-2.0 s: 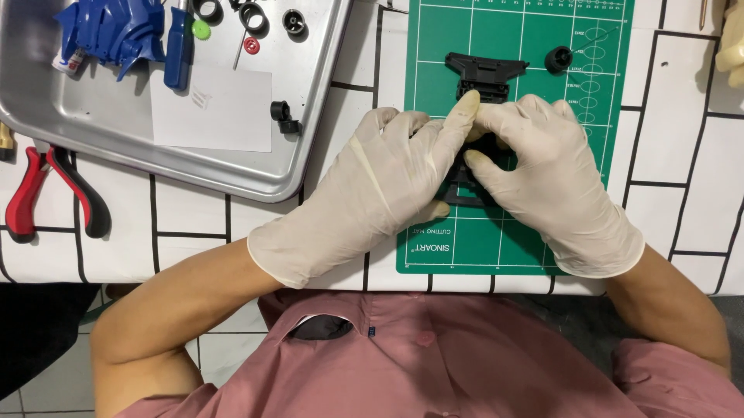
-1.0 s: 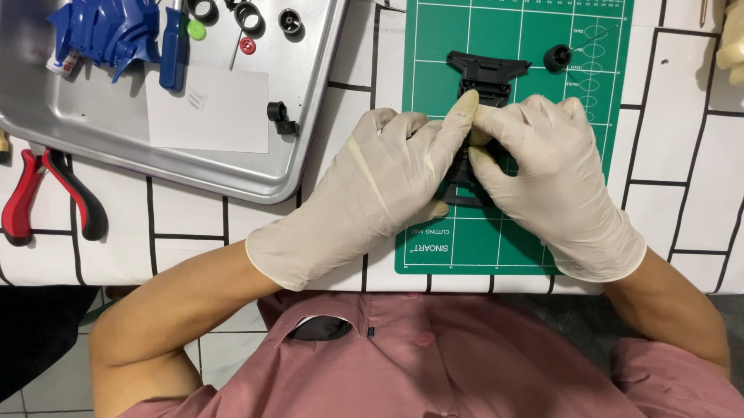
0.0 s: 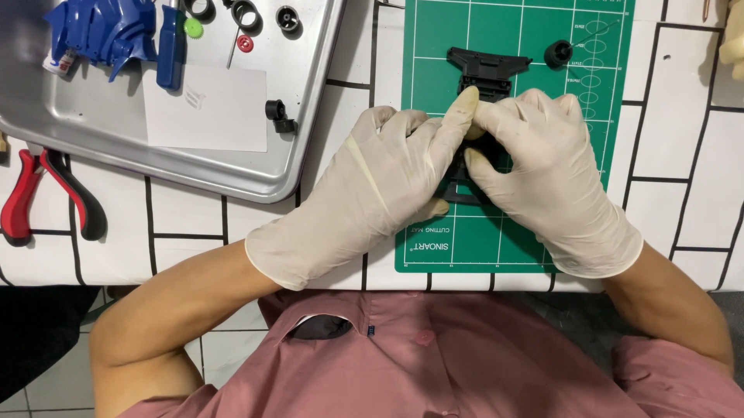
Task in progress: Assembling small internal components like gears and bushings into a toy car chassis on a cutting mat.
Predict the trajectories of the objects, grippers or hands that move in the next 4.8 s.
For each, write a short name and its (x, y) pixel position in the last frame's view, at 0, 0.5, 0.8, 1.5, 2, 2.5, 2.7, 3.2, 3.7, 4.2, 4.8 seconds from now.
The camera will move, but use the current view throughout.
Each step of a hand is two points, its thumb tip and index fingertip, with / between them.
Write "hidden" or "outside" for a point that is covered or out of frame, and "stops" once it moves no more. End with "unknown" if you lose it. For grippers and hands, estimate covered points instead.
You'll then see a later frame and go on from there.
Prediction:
left hand: (441, 205)/(467, 95) (444, 204)/(468, 92) (443, 203)/(469, 93) (441, 207)/(467, 91) (445, 205)/(467, 86) (450, 200)/(464, 85) (450, 201)/(465, 82) (447, 200)/(464, 81) (449, 202)/(460, 81) (449, 215)/(462, 85) (450, 205)/(474, 92)
right hand: (477, 143)/(478, 129) (491, 159)/(470, 145) (487, 160)/(467, 145) (515, 161)/(479, 145) (506, 153)/(478, 133) (505, 153)/(479, 136) (527, 139)/(497, 124) (515, 150)/(479, 130) (512, 149)/(478, 135) (531, 142)/(491, 120) (513, 152)/(482, 130)

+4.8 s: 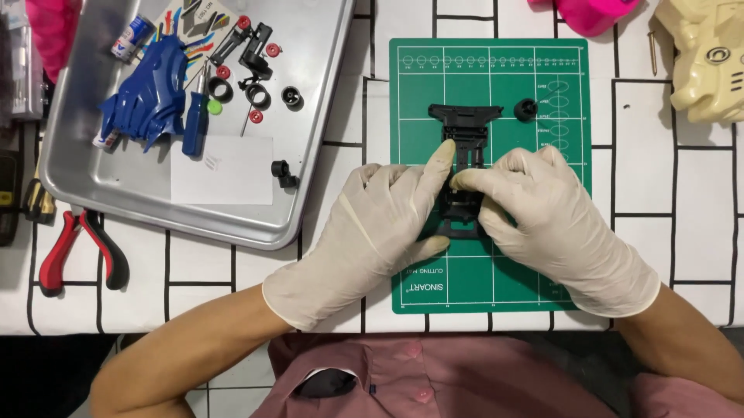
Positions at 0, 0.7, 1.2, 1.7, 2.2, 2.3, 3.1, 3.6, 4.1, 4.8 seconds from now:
black rubber tire: (262, 70) (262, 70) (262, 70) (262, 70) (262, 70) (262, 70) (262, 70) (262, 70) (273, 37) (299, 89)
left hand: (442, 243)/(449, 143) (450, 246)/(453, 144) (455, 239)/(455, 159) (459, 239)/(447, 169) stops
right hand: (493, 192)/(462, 174) (516, 186)/(476, 171) (511, 190)/(476, 177) (511, 193)/(475, 181) (512, 188)/(478, 175) (514, 188)/(478, 175) (504, 167)/(529, 148) (533, 147)/(533, 135) (534, 147)/(528, 131) (527, 150)/(520, 141)

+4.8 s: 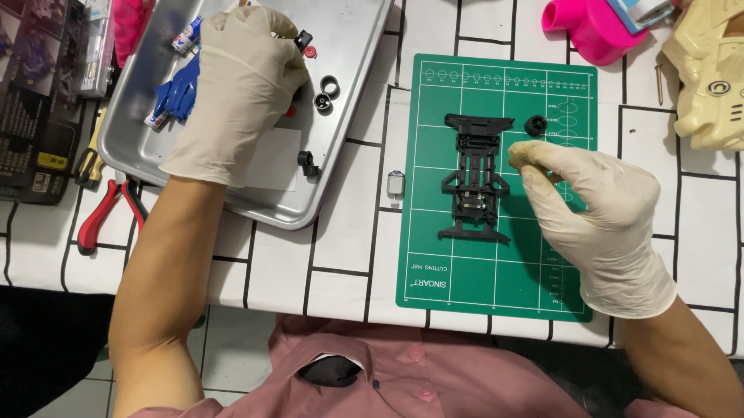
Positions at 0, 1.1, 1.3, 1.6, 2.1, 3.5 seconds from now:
small silver metal part: hidden hidden hidden (468, 165) hidden (477, 178)
left hand: (295, 67)/(293, 59) (301, 29)/(305, 40) (354, 63)/(365, 65) (459, 146)/(472, 152) (476, 181)/(485, 188) (453, 156)/(467, 162)
right hand: (530, 157)/(524, 148) (526, 156)/(520, 151) (526, 161)/(526, 150) (482, 204)/(499, 183) (463, 217)/(494, 208) (480, 183)/(490, 182)

